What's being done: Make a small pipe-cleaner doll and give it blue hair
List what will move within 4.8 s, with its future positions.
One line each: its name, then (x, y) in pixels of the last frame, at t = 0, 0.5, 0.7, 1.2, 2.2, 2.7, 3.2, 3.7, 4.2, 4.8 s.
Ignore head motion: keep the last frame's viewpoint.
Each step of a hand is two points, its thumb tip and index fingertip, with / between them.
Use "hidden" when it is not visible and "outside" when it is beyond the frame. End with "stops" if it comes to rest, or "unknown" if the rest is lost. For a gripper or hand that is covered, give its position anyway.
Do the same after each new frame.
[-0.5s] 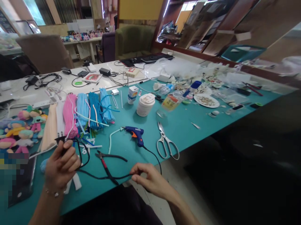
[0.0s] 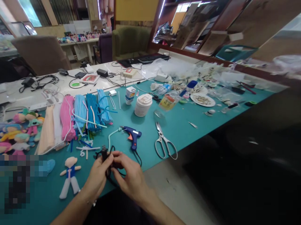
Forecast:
left hand: (115, 153)/(117, 154) (90, 136)/(95, 137) (91, 135)/(95, 141) (118, 149)/(120, 155) (124, 159)/(116, 167) (116, 137)/(113, 150) (129, 161)/(128, 149) (125, 150)/(120, 152) (133, 162)/(128, 161) (131, 167)/(124, 145)
right hand: (114, 168)/(109, 163) (117, 170)/(114, 165) (119, 162)/(116, 162) (122, 148)/(118, 147) (120, 161)/(109, 140) (117, 150)/(119, 149) (113, 148)/(118, 151) (134, 163)/(134, 167) (125, 155)/(127, 159) (124, 160)/(127, 148)

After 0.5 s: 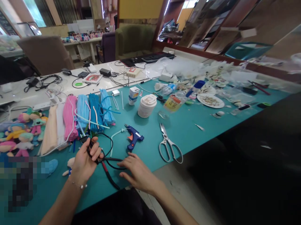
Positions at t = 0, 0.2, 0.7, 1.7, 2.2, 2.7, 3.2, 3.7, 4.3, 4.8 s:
left hand: (92, 138)/(97, 139) (93, 137)/(97, 144) (121, 152)/(122, 157) (126, 163)/(118, 171) (119, 140)/(115, 153) (132, 166)/(131, 152) (127, 153)/(123, 155) (136, 166)/(131, 164) (134, 170)/(127, 147) (130, 174)/(131, 161)
right hand: (120, 173)/(116, 168) (121, 165)/(118, 165) (125, 151)/(121, 150) (123, 165)/(112, 142) (119, 154)/(121, 152) (115, 151)/(120, 155) (137, 167)/(137, 170) (127, 158)/(130, 162) (126, 163)/(130, 150) (127, 161)/(130, 159)

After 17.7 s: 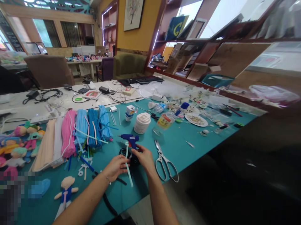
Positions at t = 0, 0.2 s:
mint green pipe cleaner: (127, 164) (125, 157)

